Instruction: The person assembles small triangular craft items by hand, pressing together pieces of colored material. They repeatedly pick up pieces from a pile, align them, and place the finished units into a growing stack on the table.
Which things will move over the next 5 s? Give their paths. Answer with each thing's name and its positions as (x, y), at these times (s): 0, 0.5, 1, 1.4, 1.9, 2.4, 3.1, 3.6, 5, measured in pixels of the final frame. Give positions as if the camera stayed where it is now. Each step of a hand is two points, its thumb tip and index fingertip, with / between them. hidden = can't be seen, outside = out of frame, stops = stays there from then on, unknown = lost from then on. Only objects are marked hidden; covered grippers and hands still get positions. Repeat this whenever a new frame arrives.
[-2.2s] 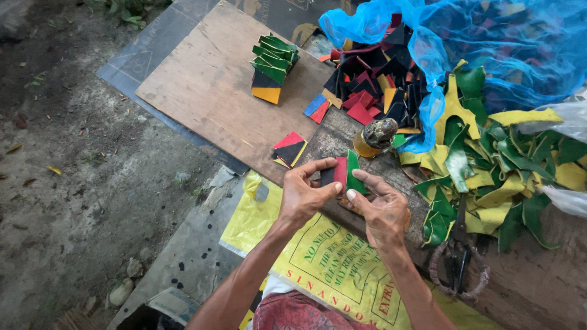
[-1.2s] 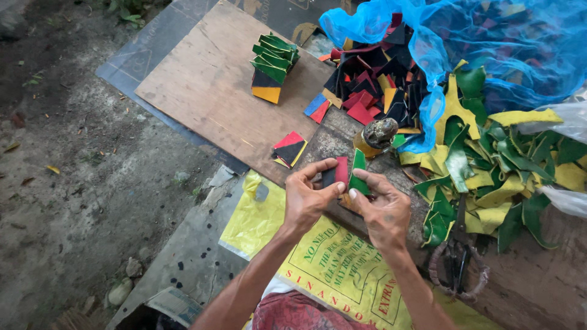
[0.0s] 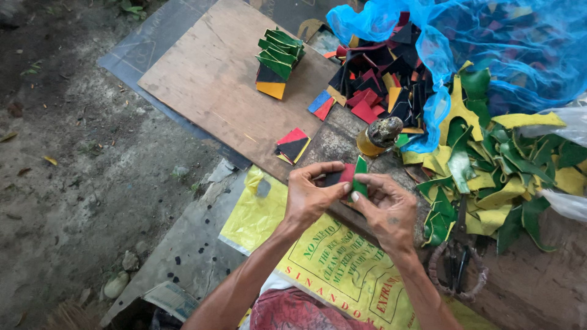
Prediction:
black and dark red leather piece: (341, 178) (333, 186) (331, 195) (327, 200) (328, 207) (327, 209) (326, 215) (325, 215) (329, 196)
green leather triangle: (360, 177) (353, 197) (348, 203) (342, 210) (342, 212) (342, 213) (346, 214) (344, 216) (348, 199)
left hand: (349, 187)/(344, 167) (344, 196)/(342, 176) (335, 197)/(333, 180) (332, 201)/(330, 182) (332, 200)/(330, 186) (333, 199)/(330, 187) (332, 198)/(327, 191) (332, 198)/(326, 192) (335, 191)/(328, 175)
right hand: (353, 197)/(357, 176) (355, 196)/(355, 180) (349, 203)/(350, 184) (344, 209)/(346, 189) (346, 205)/(346, 189) (346, 204)/(348, 188) (347, 200)/(348, 190) (346, 202)/(347, 192) (354, 195)/(347, 187)

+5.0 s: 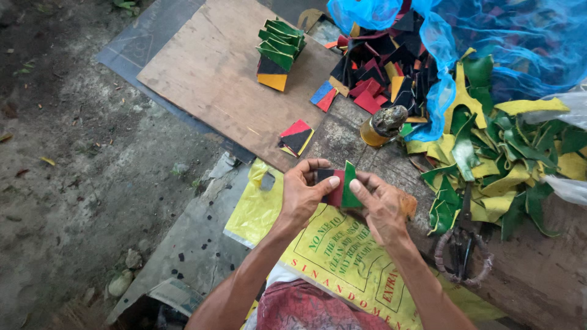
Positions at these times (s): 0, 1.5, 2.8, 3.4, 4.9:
black and dark red leather piece: (331, 185) (293, 98) (273, 77) stops
green leather triangle: (350, 187) (296, 80) (276, 62) stops
red and black leather piece: (296, 137) (296, 137) (306, 129) (303, 131) (324, 185)
left hand: (336, 180)/(329, 164) (281, 93)/(275, 93) (300, 146)/(305, 138) (300, 124)/(303, 119) (324, 169)/(328, 163)
right hand: (355, 183)/(349, 175) (365, 171)/(371, 150) (361, 176)/(361, 168) (309, 158)/(299, 137) (337, 180)/(343, 173)

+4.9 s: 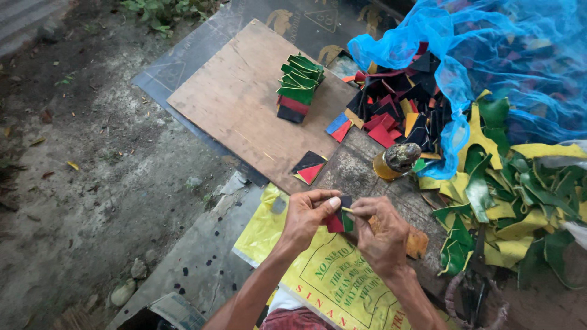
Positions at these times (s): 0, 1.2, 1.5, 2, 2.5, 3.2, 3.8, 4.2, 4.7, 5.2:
red and black leather piece: (337, 215) (344, 189) (347, 188) (347, 189) (346, 189) (345, 189) (348, 190) (348, 192) (346, 195) (346, 203)
green leather strip: (348, 218) (365, 192) (368, 189) (366, 191) (365, 192) (365, 191) (369, 194) (367, 196) (365, 202) (365, 209)
left hand: (338, 200)/(342, 194) (348, 204)/(348, 175) (352, 205)/(350, 174) (351, 205)/(350, 176) (351, 205)/(349, 177) (351, 205)/(348, 176) (356, 199)/(351, 174) (355, 203)/(350, 177) (355, 206)/(351, 183) (355, 202)/(354, 187)
right hand: (351, 213)/(356, 208) (368, 205)/(371, 192) (369, 203)/(373, 190) (369, 204)/(373, 191) (366, 205)/(375, 188) (363, 207)/(374, 189) (366, 207)/(372, 188) (364, 209)/(371, 189) (363, 216)/(368, 191) (368, 210)/(371, 193)

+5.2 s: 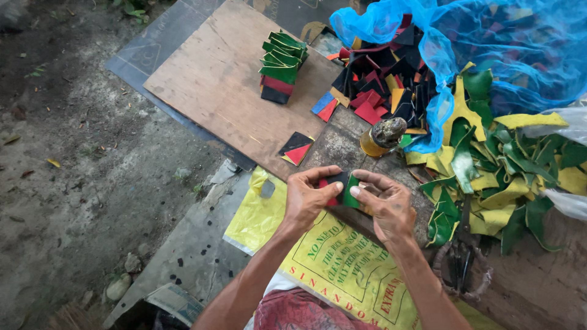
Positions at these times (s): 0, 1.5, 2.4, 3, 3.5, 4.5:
red and black leather piece: (333, 187) (331, 197) (327, 199) (325, 192) (329, 215) (343, 179)
green leather strip: (351, 192) (350, 199) (346, 201) (343, 211) (345, 214) (362, 179)
left hand: (341, 185)/(340, 170) (343, 184)/(340, 176) (341, 185)/(337, 176) (342, 193)/(337, 190) (344, 196)/(345, 187) (342, 185)/(339, 174)

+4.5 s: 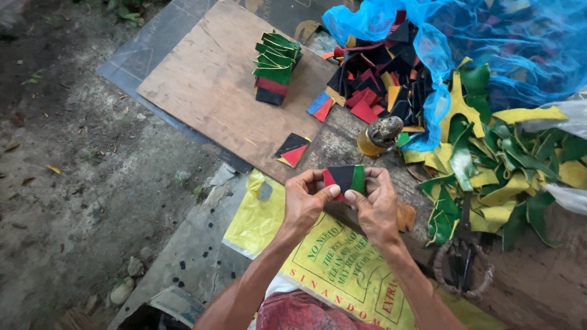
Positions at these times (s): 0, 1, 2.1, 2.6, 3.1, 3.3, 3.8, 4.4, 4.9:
red and black leather piece: (338, 180) (263, 92) stops
green leather strip: (359, 180) (266, 76) stops
black and bright red leather piece: (292, 149) (292, 149) (324, 185) (333, 175) (329, 171) stops
tapered green leather strip: hidden hidden (331, 172) (340, 193) (354, 179) (342, 181) (357, 168) (353, 168) (352, 169)
left hand: (338, 186)/(334, 175) (288, 130)/(289, 109) (321, 161)/(322, 148) (331, 182)/(335, 174) (334, 179)/(335, 173) (340, 176)/(340, 178) (333, 181)/(334, 165) (337, 180)/(333, 159) (339, 186)/(334, 160)
right hand: (345, 190)/(360, 171) (343, 190)/(343, 177) (337, 183)/(338, 168) (343, 189)/(346, 176) (358, 186)/(362, 179) (346, 198)/(360, 184) (356, 188)/(360, 170) (351, 188)/(356, 168) (350, 191)/(354, 169)

